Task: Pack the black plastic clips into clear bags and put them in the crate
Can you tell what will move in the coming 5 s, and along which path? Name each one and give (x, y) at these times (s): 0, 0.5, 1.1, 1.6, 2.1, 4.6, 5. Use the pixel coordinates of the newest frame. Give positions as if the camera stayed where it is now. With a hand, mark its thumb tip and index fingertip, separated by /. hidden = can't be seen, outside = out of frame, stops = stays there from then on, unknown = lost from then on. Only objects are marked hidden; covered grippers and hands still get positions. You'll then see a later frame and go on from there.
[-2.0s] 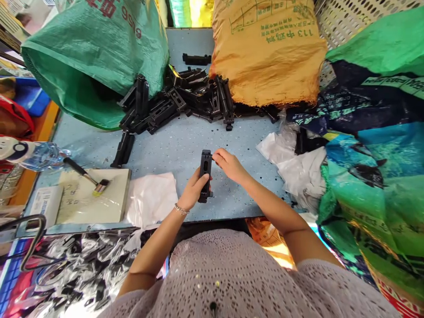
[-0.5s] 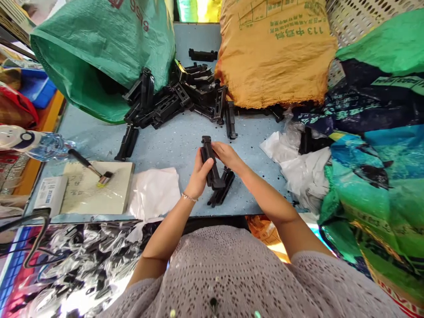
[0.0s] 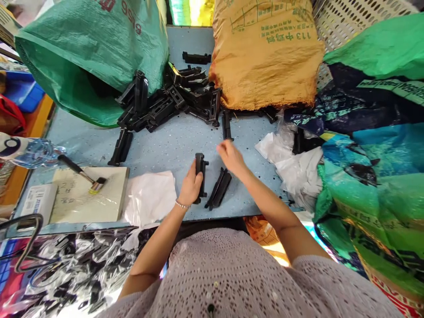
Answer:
black plastic clip: (199, 177) (215, 203) (215, 203) (215, 203) (215, 203) hidden hidden
black plastic clip: (227, 126) (195, 159) (193, 164) (203, 198) (207, 199) hidden hidden
left hand: (203, 174)/(199, 160) (201, 160)/(193, 149) (191, 160)/(194, 160) (204, 187)/(201, 181) unknown
right hand: (216, 147)/(219, 148) (209, 167)/(205, 163) (199, 185)/(206, 185) (207, 112)/(214, 108) (199, 155)/(203, 158) (200, 208)/(198, 191) (197, 203)/(195, 198)

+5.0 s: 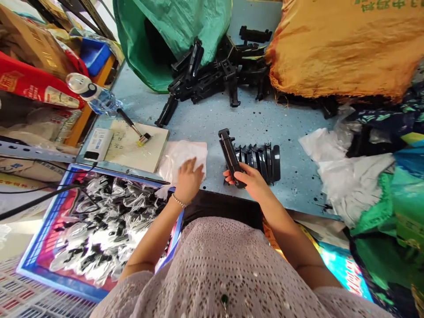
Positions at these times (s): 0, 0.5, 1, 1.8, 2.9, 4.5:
black plastic clip: (231, 157) (231, 153) (204, 141) (204, 160) hidden hidden
black plastic clip: (240, 159) (240, 159) (240, 159) (240, 159) (225, 168) (202, 171)
left hand: (201, 172)/(205, 167) (205, 166)/(203, 162) (192, 157)/(191, 157) (182, 171)/(190, 154) unknown
right hand: (233, 172)/(230, 169) (232, 168)/(227, 165) (208, 149)/(201, 152) (210, 162)/(207, 170) (233, 174)/(234, 163) (207, 171)/(206, 175)

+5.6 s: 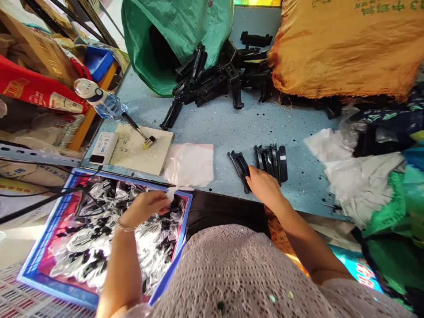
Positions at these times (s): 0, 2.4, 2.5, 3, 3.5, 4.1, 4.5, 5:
black plastic clip: (265, 161) (253, 168) (246, 168) (229, 145) (220, 168) (212, 166) (219, 161) (145, 239)
clear plastic bag: hidden (191, 164) (191, 164) (190, 164) (191, 160) (207, 159) (215, 158) (153, 232)
left hand: (171, 199)/(168, 205) (157, 214)/(158, 215) (184, 196)/(188, 194) (205, 165)/(200, 166) (190, 165)/(195, 150) (213, 182)/(207, 168) (220, 191)/(221, 184) (124, 243)/(135, 234)
right hand: (249, 177)/(249, 171) (262, 175)/(260, 168) (254, 173)/(251, 166) (229, 156)/(224, 156) (223, 172)/(218, 177) (216, 175)/(212, 166) (222, 172)/(222, 157) (262, 170)/(249, 161)

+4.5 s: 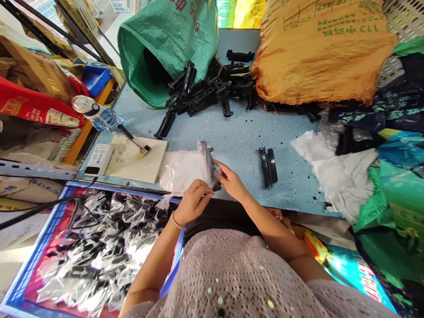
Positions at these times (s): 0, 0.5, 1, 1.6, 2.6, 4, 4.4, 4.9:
black plastic clip: (270, 167) (270, 167) (257, 164) (218, 139) (208, 169) hidden hidden hidden
black plastic clip: (209, 165) (138, 247) hidden hidden hidden hidden hidden hidden
clear plastic bag: (207, 163) (148, 240) hidden hidden hidden hidden hidden hidden
left hand: (213, 194)/(213, 187) (118, 253)/(129, 242) (140, 221)/(140, 227) (200, 168)/(198, 169) (188, 174)/(195, 158) unknown
right hand: (215, 175)/(214, 162) (252, 171)/(240, 164) (268, 167)/(263, 160) (221, 156)/(215, 159) (215, 180)/(217, 177) (216, 184)/(215, 181) (214, 185)/(212, 184) (233, 173)/(228, 177)

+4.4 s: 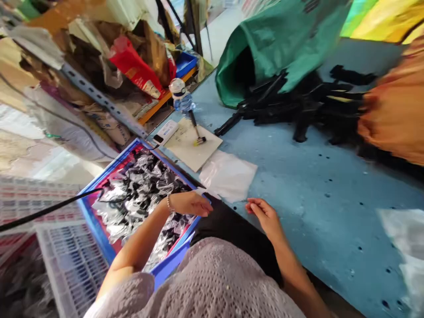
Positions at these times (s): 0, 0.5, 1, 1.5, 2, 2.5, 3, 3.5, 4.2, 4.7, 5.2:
black plastic clip: hidden hidden hidden outside outside (353, 205) outside stops
black plastic clip: hidden hidden hidden hidden (331, 173) (331, 173) (322, 172) (319, 194) (280, 208) (317, 230) (317, 230)
black plastic clip: hidden hidden hidden hidden (389, 173) (389, 173) (389, 173) (389, 173) (340, 161) (324, 195) (294, 185)
bunch of black plastic clips: (282, 104) (279, 102) (312, 132) (338, 118) stops
left hand: (206, 212)/(211, 209) (274, 100)/(269, 84) (294, 140)/(286, 133) (332, 182)/(328, 188) (330, 209)/(313, 212) (296, 192)/(286, 178) (308, 190)/(295, 168) (314, 202)/(314, 173) (281, 205)/(275, 190) (325, 190)/(316, 188) (293, 177)/(288, 168)
right hand: (251, 204)/(248, 201) (279, 205)/(268, 204) (303, 178)/(299, 172) (377, 194)/(368, 184) (340, 196)/(329, 196) (302, 197)/(296, 204) (317, 186)/(316, 182) (335, 182)/(327, 195) (331, 171)/(337, 170) (323, 188)/(318, 191) (278, 203)/(280, 209)

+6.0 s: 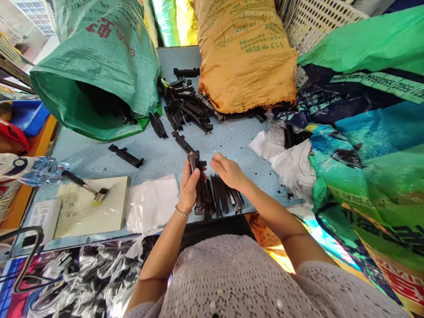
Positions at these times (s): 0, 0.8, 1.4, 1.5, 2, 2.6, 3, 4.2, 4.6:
black plastic clip: (196, 177) (193, 198) (187, 202) (187, 202) (187, 202) hidden hidden hidden hidden
black plastic clip: (184, 144) (183, 144) (183, 184) (187, 184) (178, 183) (195, 186) (205, 178) (175, 190) (173, 211)
clear plastic bag: (152, 203) (152, 203) (152, 203) (152, 203) (152, 203) (152, 203) (152, 203) (144, 212) (138, 215)
left hand: (201, 169)/(193, 154) (191, 186)/(186, 182) (185, 173)/(181, 160) (191, 179)/(184, 162) (184, 179)/(177, 164) (192, 182)/(191, 172) (176, 195)/(172, 196) (155, 209)/(160, 200) (158, 221)/(161, 201)
right hand: (206, 164)/(212, 171) (186, 154)/(192, 148) (193, 171)/(197, 176) (190, 160)/(196, 169) (207, 189)/(209, 195) (212, 195)/(210, 180) (208, 197)/(205, 188) (178, 207)/(174, 205) (174, 208)/(173, 222)

